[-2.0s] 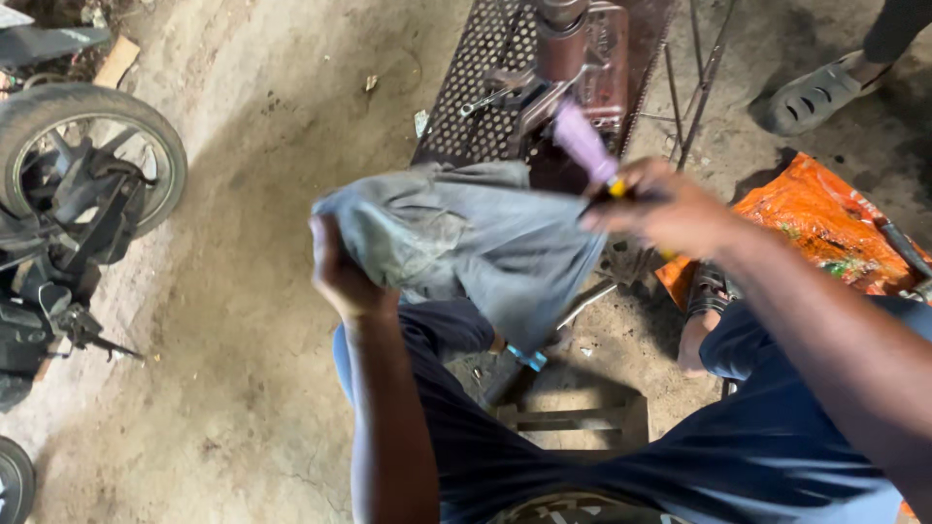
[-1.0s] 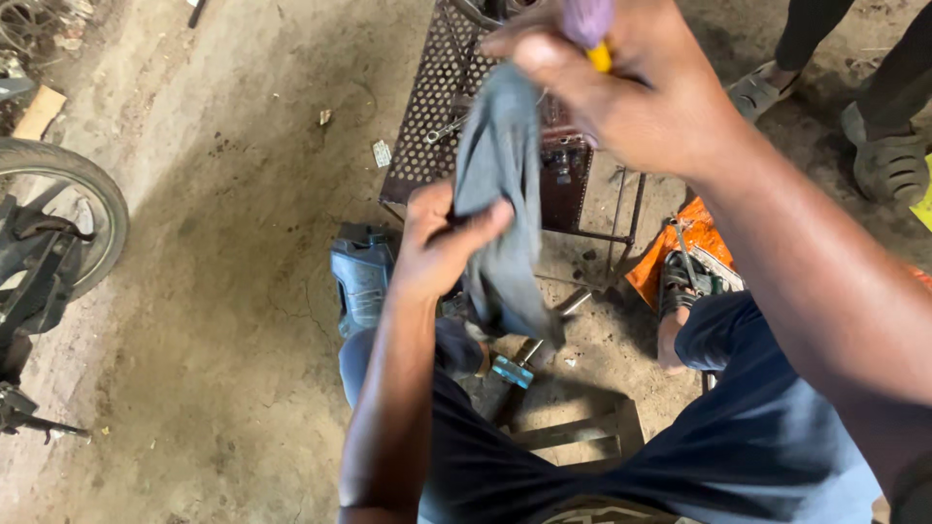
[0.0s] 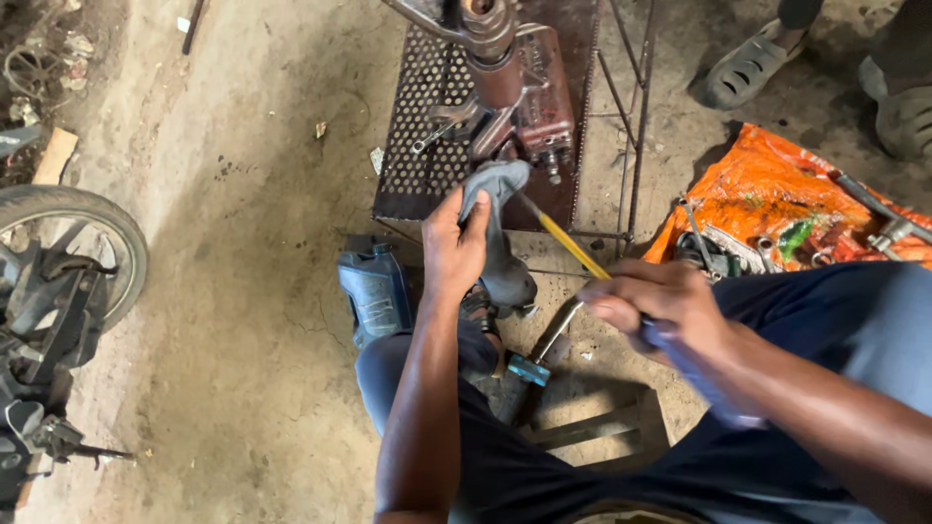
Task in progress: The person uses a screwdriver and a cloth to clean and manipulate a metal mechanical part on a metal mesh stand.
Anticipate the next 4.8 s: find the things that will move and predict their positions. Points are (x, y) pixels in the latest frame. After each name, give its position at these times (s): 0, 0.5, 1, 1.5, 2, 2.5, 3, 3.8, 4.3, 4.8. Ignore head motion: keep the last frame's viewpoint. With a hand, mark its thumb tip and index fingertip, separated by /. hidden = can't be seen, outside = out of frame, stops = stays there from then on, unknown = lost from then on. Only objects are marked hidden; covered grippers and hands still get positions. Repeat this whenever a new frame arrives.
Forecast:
grey-blue cloth rag: (497, 226) (504, 196) (503, 201) (511, 222) (498, 240) (503, 243) (500, 236) (500, 234) stops
long yellow screwdriver with purple handle: (619, 294) (567, 291) (531, 267) (495, 254) (514, 283) (533, 276) (512, 268) (512, 265) (511, 282) (522, 270)
left hand: (486, 194)/(487, 181) (497, 194)/(494, 179) (498, 199)/(486, 175) (496, 180)/(491, 202) (497, 168)/(477, 193) (496, 163)/(483, 182) (496, 167)/(481, 186) (498, 176)/(489, 187) (492, 188)/(496, 193) (499, 184)/(466, 168)
right hand: (603, 311)/(601, 302) (546, 332)/(555, 309) (535, 303)/(519, 267) (502, 291)/(498, 279) (517, 320)/(522, 313) (523, 301)/(530, 279) (511, 288)/(507, 265) (510, 283)/(514, 261) (500, 308)/(513, 292) (522, 280)/(518, 259)

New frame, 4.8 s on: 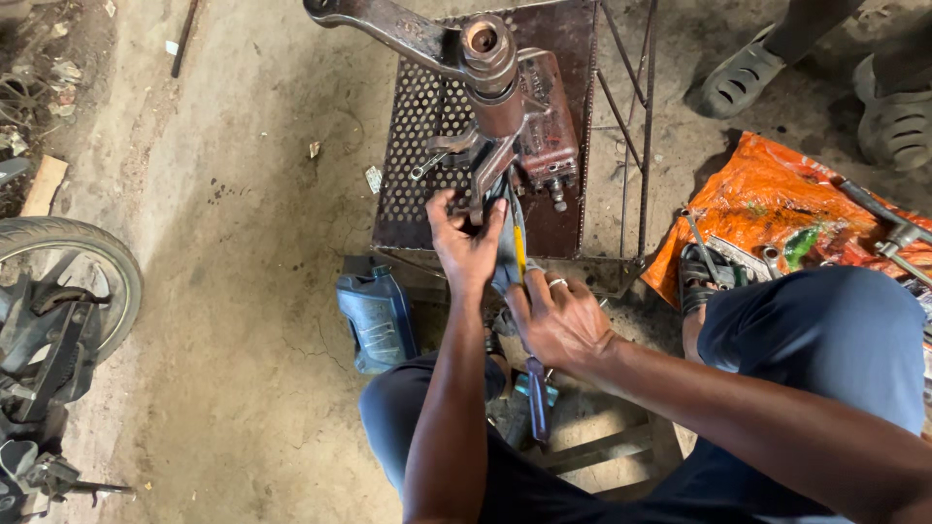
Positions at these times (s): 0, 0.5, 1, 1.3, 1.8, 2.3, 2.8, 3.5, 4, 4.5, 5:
grey-blue cloth rag: (507, 250) (504, 232) (508, 245) (508, 238) (507, 226) (501, 237) (507, 231) (496, 246) (428, 277) (211, 73) (434, 234)
long yellow screwdriver with purple handle: (526, 291) (523, 297) (538, 303) (541, 309) (526, 321) (523, 320) (532, 312) (547, 342) (663, 342) (752, 233) (739, 197)
left hand: (499, 205)/(465, 189) (486, 198)/(488, 201) (492, 202)/(492, 203) (489, 199)/(490, 198) (491, 204)/(492, 202) (498, 208)/(489, 209) (494, 207)/(484, 227) (488, 233)/(482, 229) (357, 214)/(357, 216) (213, 65)/(218, 66) (420, 189)/(403, 179)
right hand: (526, 302)/(521, 281) (512, 296)/(511, 251) (530, 297)/(531, 245) (528, 304)/(529, 250) (519, 277)/(523, 232) (512, 272)/(519, 227) (511, 277)/(513, 221) (530, 306)/(519, 251) (606, 283)/(587, 263) (705, 164)/(697, 126) (670, 155)/(665, 132)

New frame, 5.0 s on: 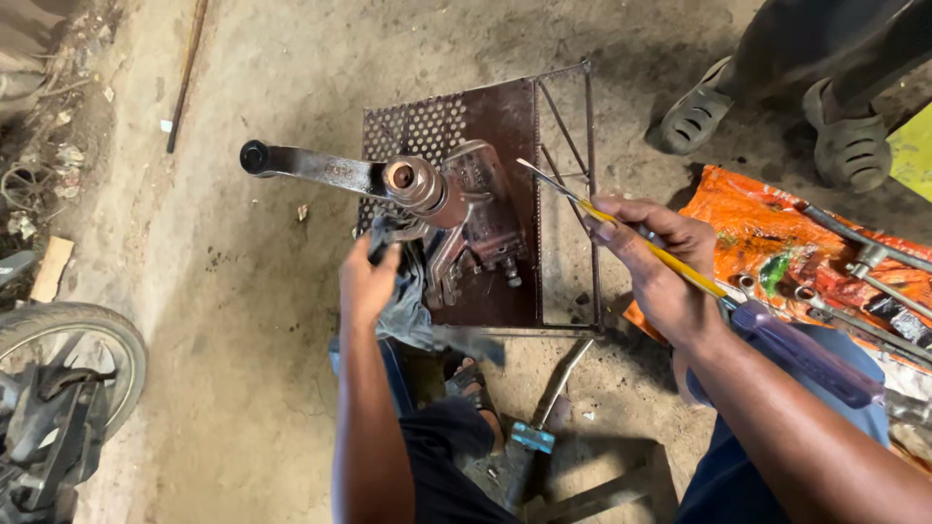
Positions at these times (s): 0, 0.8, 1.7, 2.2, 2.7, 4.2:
grey-blue cloth rag: (408, 291) (362, 288) stops
long yellow screwdriver with purple handle: (677, 268) (665, 201) (662, 210) (652, 212) (666, 182) (631, 279)
left hand: (391, 247)/(374, 238) (468, 267)/(417, 213) (463, 267)/(417, 213) (461, 269)/(417, 217) (462, 273)/(417, 221) (468, 271)/(424, 220)
right hand: (609, 227)/(602, 206) (586, 204)/(581, 194) (580, 216)/(576, 208) (588, 217)/(566, 209) (575, 212)/(568, 203) (562, 261)/(564, 262)

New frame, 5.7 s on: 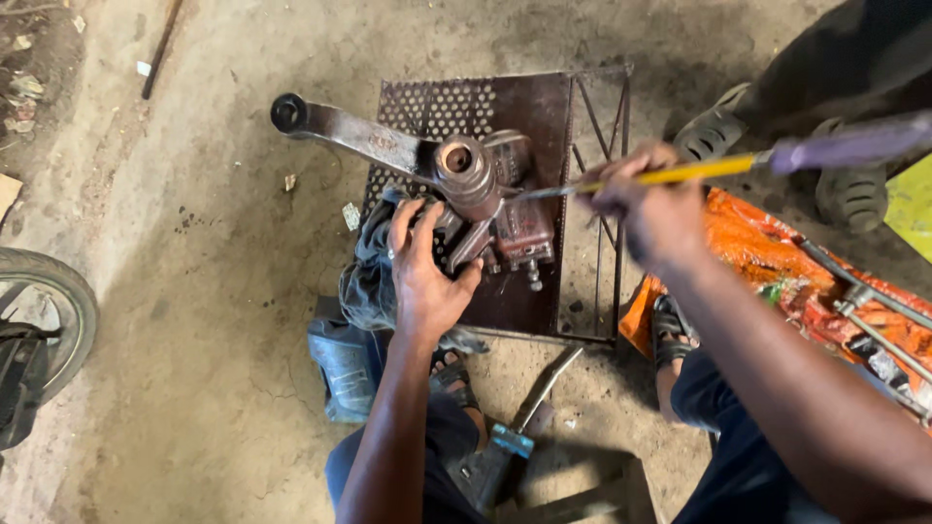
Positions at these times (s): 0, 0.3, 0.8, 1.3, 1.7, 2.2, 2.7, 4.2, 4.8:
long yellow screwdriver with purple handle: (692, 172) (690, 193) (709, 216) (688, 231) (745, 196) (702, 215) (692, 233) (596, 337) (639, 309)
brown metal gearbox with lever arm: (478, 195) (476, 198) (478, 198) (474, 200) (472, 203) (464, 219) (472, 215) stops
left hand: (474, 261)/(438, 204) (474, 262)/(438, 205) (473, 266)/(436, 209) (473, 268)/(435, 210) (465, 274)/(432, 211) (440, 268)/(429, 212) (450, 268)/(439, 211) stops
right hand: (613, 179)/(630, 172) (601, 200)/(617, 195) (625, 212)/(621, 203) (595, 224)/(588, 217) (645, 198)/(637, 196) (636, 216)/(626, 202) (611, 227)/(608, 219) (545, 279)/(552, 258) (580, 251)/(592, 237)

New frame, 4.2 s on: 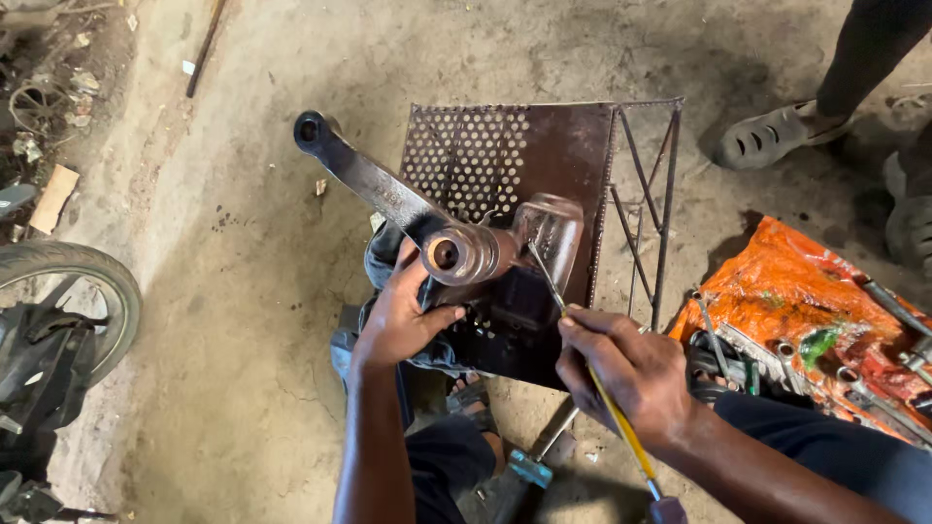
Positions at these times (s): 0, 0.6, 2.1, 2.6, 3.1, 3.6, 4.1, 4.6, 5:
long yellow screwdriver with purple handle: (615, 410) (665, 384) (700, 324) (713, 314) (729, 352) (738, 330) (738, 322) (747, 299) (757, 322)
brown metal gearbox with lever arm: (489, 253) (489, 257) (489, 253) (493, 246) (496, 250) (498, 248) (498, 247) (501, 244) (511, 242)
left hand: (462, 311)/(459, 248) (459, 311)/(452, 247) (459, 320)/(453, 248) (462, 314)/(455, 244) (462, 308)/(454, 236) (464, 309)/(454, 233) stops
right hand: (561, 337)/(569, 317) (600, 311)/(613, 297) (616, 291)/(611, 278) (622, 278)/(623, 268) (628, 314)/(626, 306) (626, 288)/(632, 280) (630, 281)/(634, 278) (639, 264)/(647, 270) (655, 293)/(652, 290)

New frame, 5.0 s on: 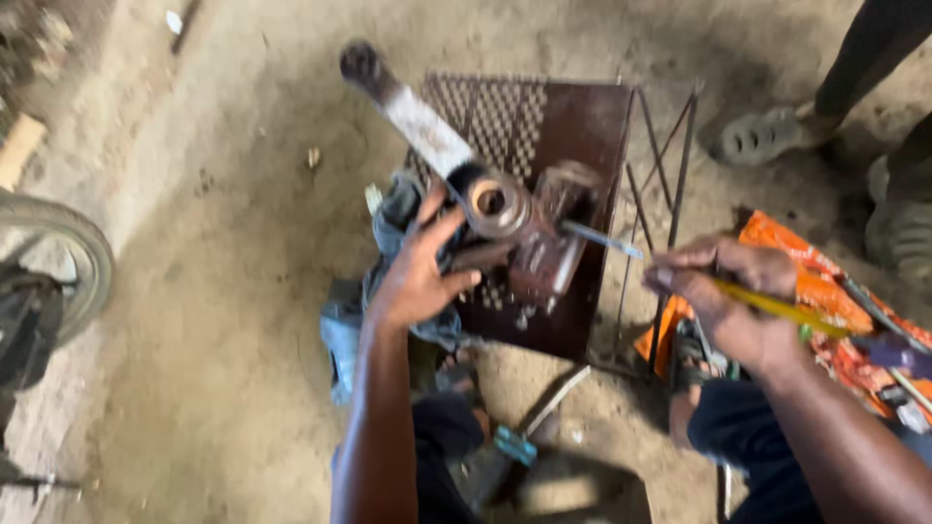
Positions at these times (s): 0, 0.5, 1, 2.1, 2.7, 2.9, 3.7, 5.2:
long yellow screwdriver with purple handle: (757, 300) (708, 331) (659, 383) (684, 375) (730, 328) (702, 362) (685, 395) (718, 358)
brown metal gearbox with lever arm: (521, 220) (516, 215) (518, 207) (525, 210) (521, 217) (521, 215) (520, 211) (528, 198)
left hand: (474, 279)/(467, 200) (482, 280)/(472, 198) (527, 276)/(470, 189) (525, 282)/(479, 198) (523, 291)/(476, 201) (522, 284)/(475, 194) stops
right hand: (662, 272)/(659, 268) (636, 288)/(635, 278) (597, 328)/(593, 320) (610, 316)/(594, 293) (622, 297)/(610, 292) (617, 302)/(604, 292) (615, 323)/(603, 305) (636, 307)/(622, 301)

